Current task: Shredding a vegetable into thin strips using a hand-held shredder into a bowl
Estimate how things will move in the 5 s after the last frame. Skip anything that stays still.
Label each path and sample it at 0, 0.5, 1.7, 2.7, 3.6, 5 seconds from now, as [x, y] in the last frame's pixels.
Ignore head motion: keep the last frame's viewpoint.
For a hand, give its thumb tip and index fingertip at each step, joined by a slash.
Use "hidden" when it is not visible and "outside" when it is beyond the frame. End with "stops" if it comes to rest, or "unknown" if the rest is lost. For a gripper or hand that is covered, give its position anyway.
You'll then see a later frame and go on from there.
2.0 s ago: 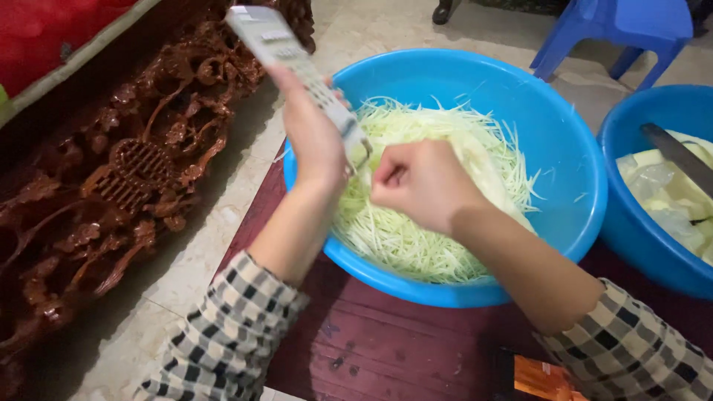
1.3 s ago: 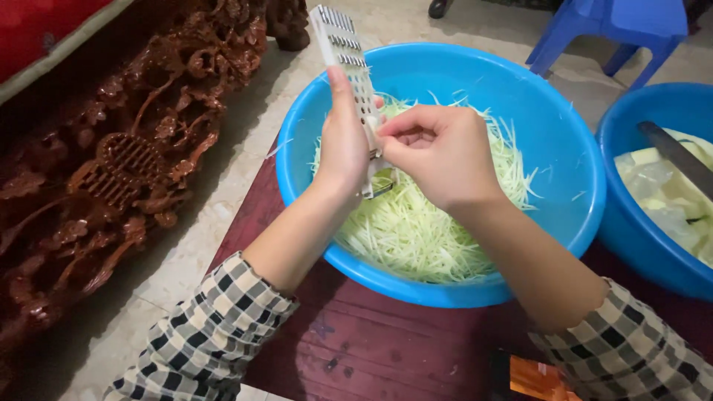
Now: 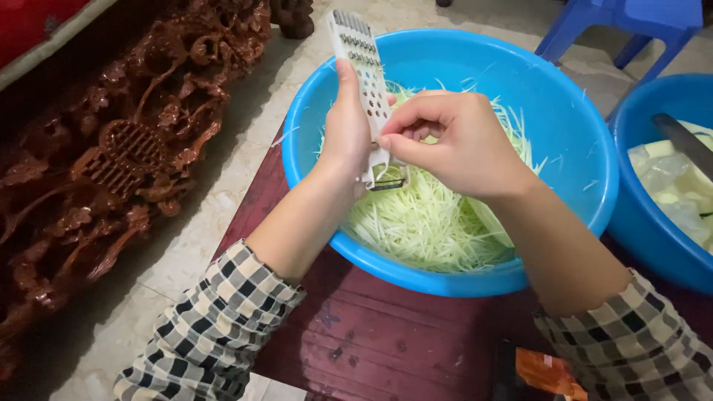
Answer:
white hand-held shredder: [371, 100] [370, 103] [377, 116] [375, 122] [364, 99] [361, 115]
left hand: [339, 61]/[397, 98] [338, 64]/[396, 102] [349, 74]/[398, 94] [348, 81]/[393, 104] [334, 63]/[385, 85] [321, 81]/[377, 96]
right hand: [383, 139]/[383, 141] [380, 144]/[383, 146] [387, 128]/[390, 129] [382, 144]/[385, 143] [378, 141]/[387, 143] [372, 151]/[366, 142]

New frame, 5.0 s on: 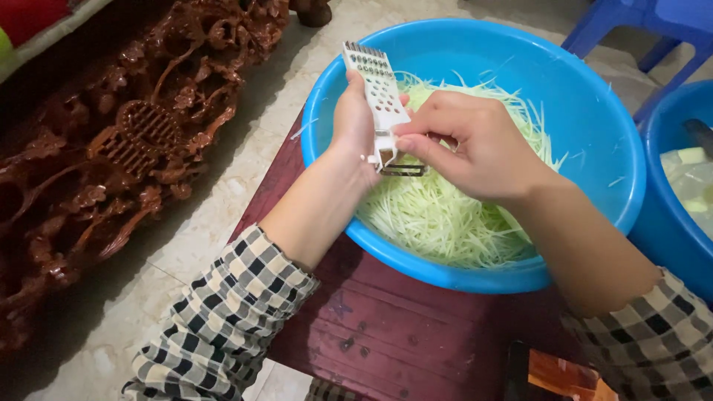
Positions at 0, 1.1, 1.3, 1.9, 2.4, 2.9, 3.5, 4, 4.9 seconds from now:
white hand-held shredder: [384, 108] [419, 80] [455, 48] [428, 63] [424, 61] [413, 58] [426, 63] [428, 62] [415, 63]
small papaya scrap: hidden hidden [423, 120] [419, 126] [409, 114] [477, 71] [429, 109] [427, 116] [436, 111]
left hand: [346, 71]/[401, 88] [375, 47]/[454, 83] [394, 60]/[443, 83] [423, 68]/[446, 88] [409, 63]/[437, 74] [434, 97]/[421, 69] [405, 33]/[455, 70] [409, 36]/[450, 81] [395, 35]/[440, 77]
right hand: [399, 145]/[393, 135] [454, 79]/[436, 90] [490, 55]/[477, 70] [497, 46]/[483, 58] [424, 116]/[421, 108] [479, 68]/[485, 74] [438, 111]/[436, 117] [437, 122]/[433, 130] [434, 113]/[437, 119]

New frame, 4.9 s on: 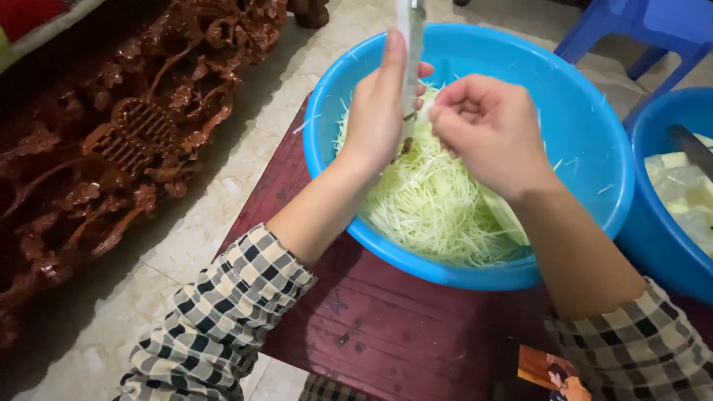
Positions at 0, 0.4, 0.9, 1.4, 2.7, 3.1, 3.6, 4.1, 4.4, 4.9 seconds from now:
white hand-held shredder: [411, 65] [424, 59] [407, 63] [417, 61] [400, 60] [415, 58] [404, 59] [402, 64] [388, 77] [480, 34]
small papaya scrap: [431, 111] [423, 114] [428, 115] [420, 115] [409, 133] [418, 109] [410, 135] hidden hidden hidden
left hand: [392, 37]/[435, 79] [405, 41]/[440, 84] [386, 35]/[431, 74] [399, 39]/[437, 82] [377, 32]/[420, 72] [396, 41]/[433, 84] [384, 32]/[422, 72] [377, 36]/[423, 75] [351, 58]/[408, 60] [413, 57]/[411, 77]
right hand: [429, 114]/[432, 119] [431, 125]/[430, 125] [428, 116]/[432, 123] [426, 122]/[427, 128] [415, 133]/[416, 138] [422, 112]/[427, 123] [417, 138]/[416, 142] [439, 106]/[444, 125] [453, 123]/[424, 79] [538, 30]/[523, 61]

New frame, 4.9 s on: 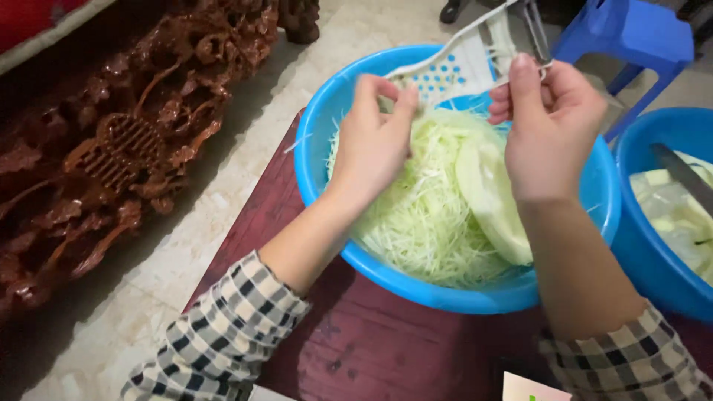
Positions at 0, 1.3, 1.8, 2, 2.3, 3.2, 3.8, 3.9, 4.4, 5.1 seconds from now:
white hand-held shredder: [468, 61] [450, 77] [591, 186] [612, 178] [600, 159] [513, 132] [424, 137] [432, 145] [433, 139] [428, 126]
large peeled green papaya piece: [490, 195] [490, 195] [490, 195] [490, 195] [490, 195] [490, 195] [490, 195] [490, 195] [490, 195] [541, 166]
left hand: [403, 83]/[401, 101] [443, 110]/[440, 115] [451, 155]/[432, 112] [449, 160]/[449, 115] [406, 216]/[398, 189] [498, 144]/[509, 133] [408, 120]/[436, 122] [412, 119]/[443, 130] [426, 142]/[431, 153] [415, 99]/[443, 140]
right hand: [524, 58]/[509, 86] [501, 83]/[503, 70] [647, 191]/[665, 148] [625, 180]/[655, 137] [594, 168]/[647, 117] [571, 127]/[566, 74] outside outside [546, 216]/[551, 196] [537, 166]/[522, 145]

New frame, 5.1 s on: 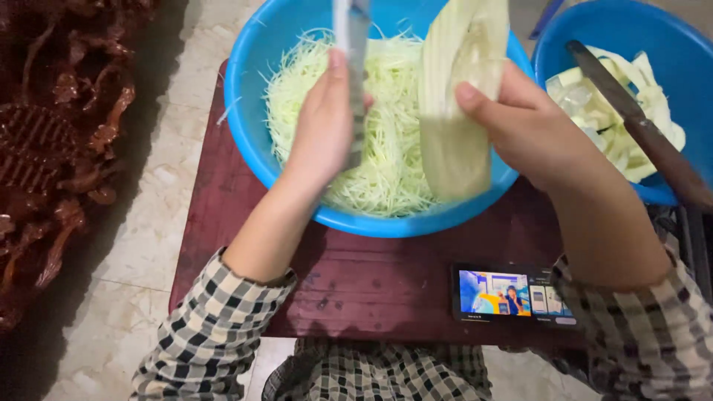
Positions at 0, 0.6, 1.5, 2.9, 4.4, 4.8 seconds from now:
white hand-held shredder: [354, 72] [385, 47] [391, 59] [427, 86] [328, 91] [378, 137]
large peeled green papaya piece: [460, 95] [429, 131] [446, 15] [491, 1] [460, 129] [460, 129]
long thin papaya slice: hidden hidden hidden hidden [456, 30] outside
left hand: [334, 51]/[373, 81] [384, 58]/[397, 96] [390, 77]/[401, 128] [457, 94]/[417, 70] [280, 59]/[332, 46] [303, 75]/[372, 78]
right hand: [458, 94]/[445, 73] [410, 110]/[411, 115] outside/[435, 7] outside [445, 80]/[447, 87] [397, 44]/[407, 45]

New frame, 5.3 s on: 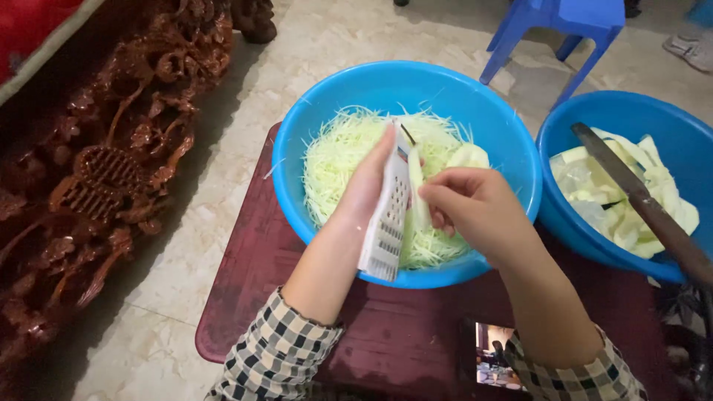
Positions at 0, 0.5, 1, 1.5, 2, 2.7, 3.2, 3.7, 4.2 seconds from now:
white hand-held shredder: [390, 198] [402, 209] [413, 209] [417, 207] [426, 224] [427, 197] [427, 194] [424, 197] [419, 194]
long thin papaya slice: [418, 189] [446, 214] [425, 214] [432, 196] [454, 129] [444, 195] [458, 171] [439, 198] [439, 189]
left hand: [390, 135]/[421, 158] [404, 133]/[433, 161] [420, 140]/[439, 154] [414, 145]/[439, 154] [428, 152]/[444, 187] [428, 137]/[455, 165] [422, 135]/[449, 142] [424, 133]/[438, 173] [417, 129]/[444, 162]
right hand: [426, 195]/[421, 199] [458, 182]/[446, 185] [435, 192]/[433, 194] [440, 178]/[439, 180] [454, 106]/[454, 125] [458, 165]/[452, 180] [469, 155]/[464, 168] [455, 168]/[449, 182] [454, 159]/[448, 170]

